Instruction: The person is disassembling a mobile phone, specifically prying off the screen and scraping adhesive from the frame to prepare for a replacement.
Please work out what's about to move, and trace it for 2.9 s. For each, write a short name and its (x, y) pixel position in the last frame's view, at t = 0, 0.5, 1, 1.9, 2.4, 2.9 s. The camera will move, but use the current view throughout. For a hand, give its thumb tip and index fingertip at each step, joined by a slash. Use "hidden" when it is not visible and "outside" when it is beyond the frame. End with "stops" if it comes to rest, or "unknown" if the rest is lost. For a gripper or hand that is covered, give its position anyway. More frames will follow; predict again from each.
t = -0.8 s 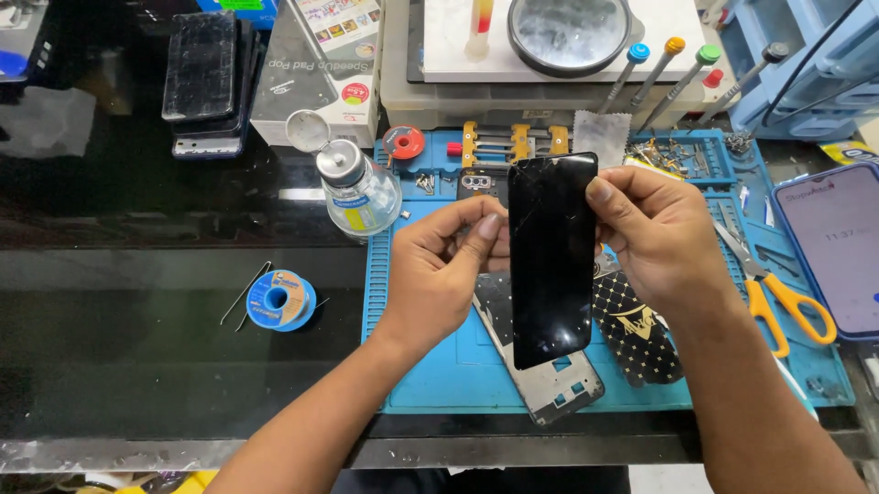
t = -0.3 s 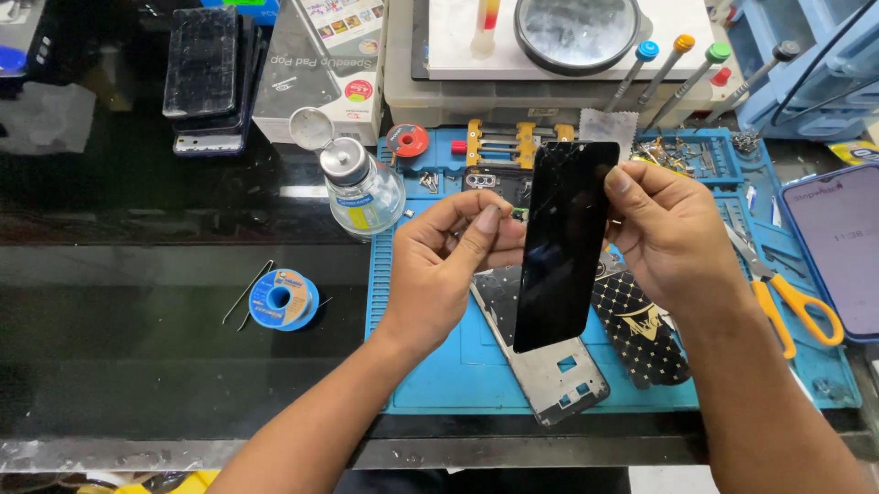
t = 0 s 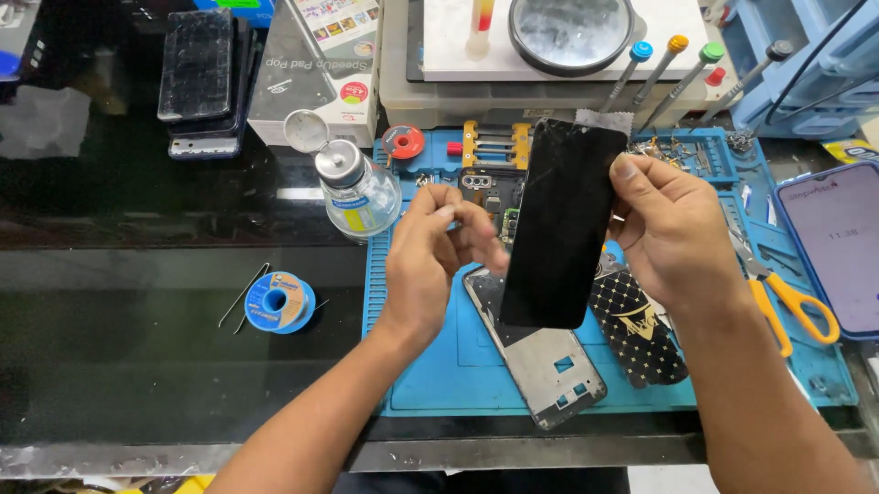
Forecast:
phone display panel with black front and silver back: (562, 225) (603, 180) (606, 172) (504, 172) (509, 185) (525, 170)
left hand: (451, 210)/(458, 222) (507, 222)/(517, 212) (513, 228)/(506, 233) (519, 253)/(508, 175) (501, 267)/(507, 225) (491, 204)/(517, 183)
right hand: (620, 166)/(601, 172) (677, 135)/(653, 137) (626, 172)/(619, 139) (643, 195)/(626, 159) (543, 225)/(516, 207) (560, 218)/(532, 204)

